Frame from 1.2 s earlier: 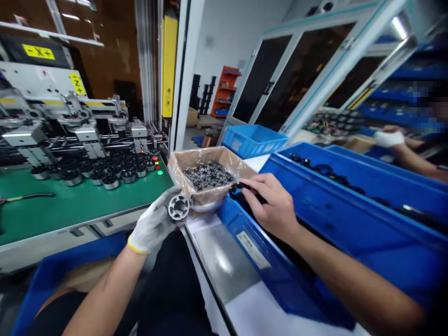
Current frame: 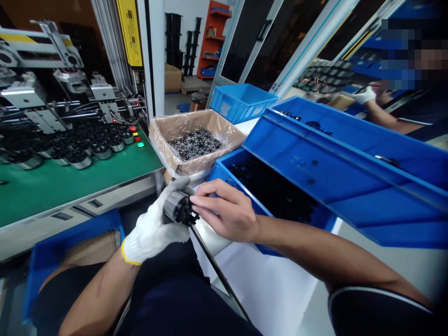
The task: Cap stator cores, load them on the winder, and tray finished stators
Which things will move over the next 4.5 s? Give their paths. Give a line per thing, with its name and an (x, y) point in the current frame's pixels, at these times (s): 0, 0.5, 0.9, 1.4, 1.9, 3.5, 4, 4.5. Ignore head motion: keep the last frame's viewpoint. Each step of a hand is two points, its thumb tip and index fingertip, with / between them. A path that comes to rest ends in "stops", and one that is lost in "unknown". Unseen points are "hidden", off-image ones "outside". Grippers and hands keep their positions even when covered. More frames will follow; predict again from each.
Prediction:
steel stator core: (175, 206) (174, 207) (174, 208) (172, 206) (164, 202) (162, 204) (164, 211) (156, 205)
left hand: (189, 232)/(184, 183) (181, 232)/(178, 184) (180, 229)/(179, 184) (179, 226)/(180, 186) (179, 211)/(167, 176) (173, 211)/(167, 184) (172, 220)/(167, 193) (170, 217)/(156, 188)
right hand: (195, 205)/(188, 203) (194, 207)/(189, 207) (194, 208)/(190, 209) (192, 208)/(190, 208) (182, 224)/(182, 198) (184, 220)/(183, 196) (183, 226)/(182, 205) (185, 227)/(192, 197)

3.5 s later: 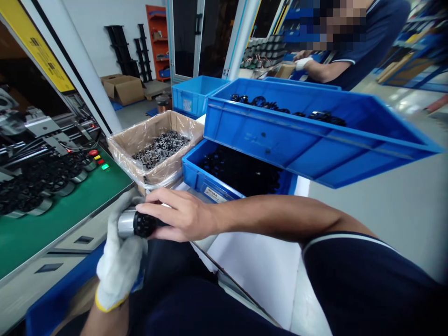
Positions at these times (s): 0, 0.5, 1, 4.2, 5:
steel stator core: (128, 223) (133, 229) (123, 226) (119, 219) (142, 223)
black plastic stator end cap: hidden hidden hidden (228, 85) (148, 227)
left hand: (141, 227)/(131, 201) (142, 236)/(133, 211) (139, 234)/(120, 209) (92, 226)/(123, 187) (165, 241)/(150, 193)
right hand: (145, 234)/(137, 211) (146, 241)/(137, 220) (145, 242)/(138, 211) (219, 87)/(229, 82) (158, 230)/(147, 219)

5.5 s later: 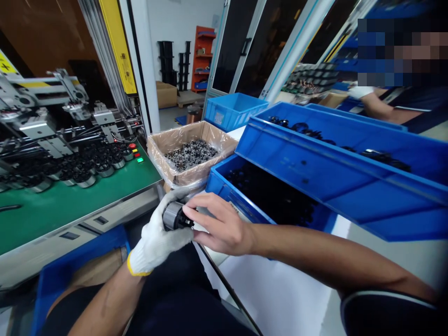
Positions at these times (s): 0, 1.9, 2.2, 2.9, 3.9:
steel stator core: (171, 216) (204, 203) (198, 209) (184, 226) (181, 217)
black plastic stator end cap: (184, 218) hidden hidden (185, 214) (180, 206)
right hand: (185, 229)/(183, 212) (197, 206)/(199, 204) (202, 204)/(196, 196) (192, 226)/(184, 197) (190, 220)/(184, 201)

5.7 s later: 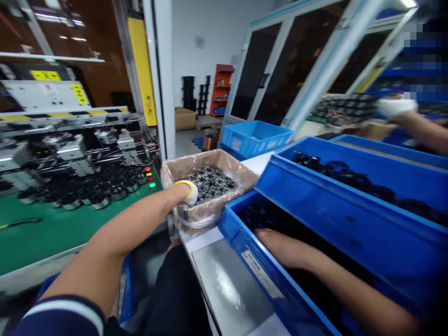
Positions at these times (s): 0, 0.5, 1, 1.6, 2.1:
steel stator core: hidden hidden hidden (164, 234) (180, 263)
black plastic stator end cap: hidden hidden hidden (224, 220) (190, 278)

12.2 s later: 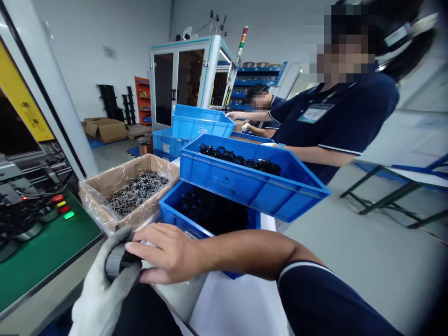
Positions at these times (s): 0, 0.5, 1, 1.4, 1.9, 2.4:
steel stator core: (116, 262) (120, 251) (124, 240) (132, 254) (131, 264) (130, 265)
black plastic stator end cap: (130, 259) (131, 252) (132, 245) (132, 240) (131, 248) (129, 250)
left hand: (129, 256)/(123, 231) (165, 238)/(160, 244) (143, 237)/(123, 228) (155, 256)/(131, 228) (143, 270)/(131, 241) (140, 266)/(124, 233)
right hand: (126, 289)/(125, 247) (129, 290)/(126, 246) (145, 257)/(130, 237) (138, 266)/(133, 240) (138, 270)/(133, 232) (138, 267)/(132, 244)

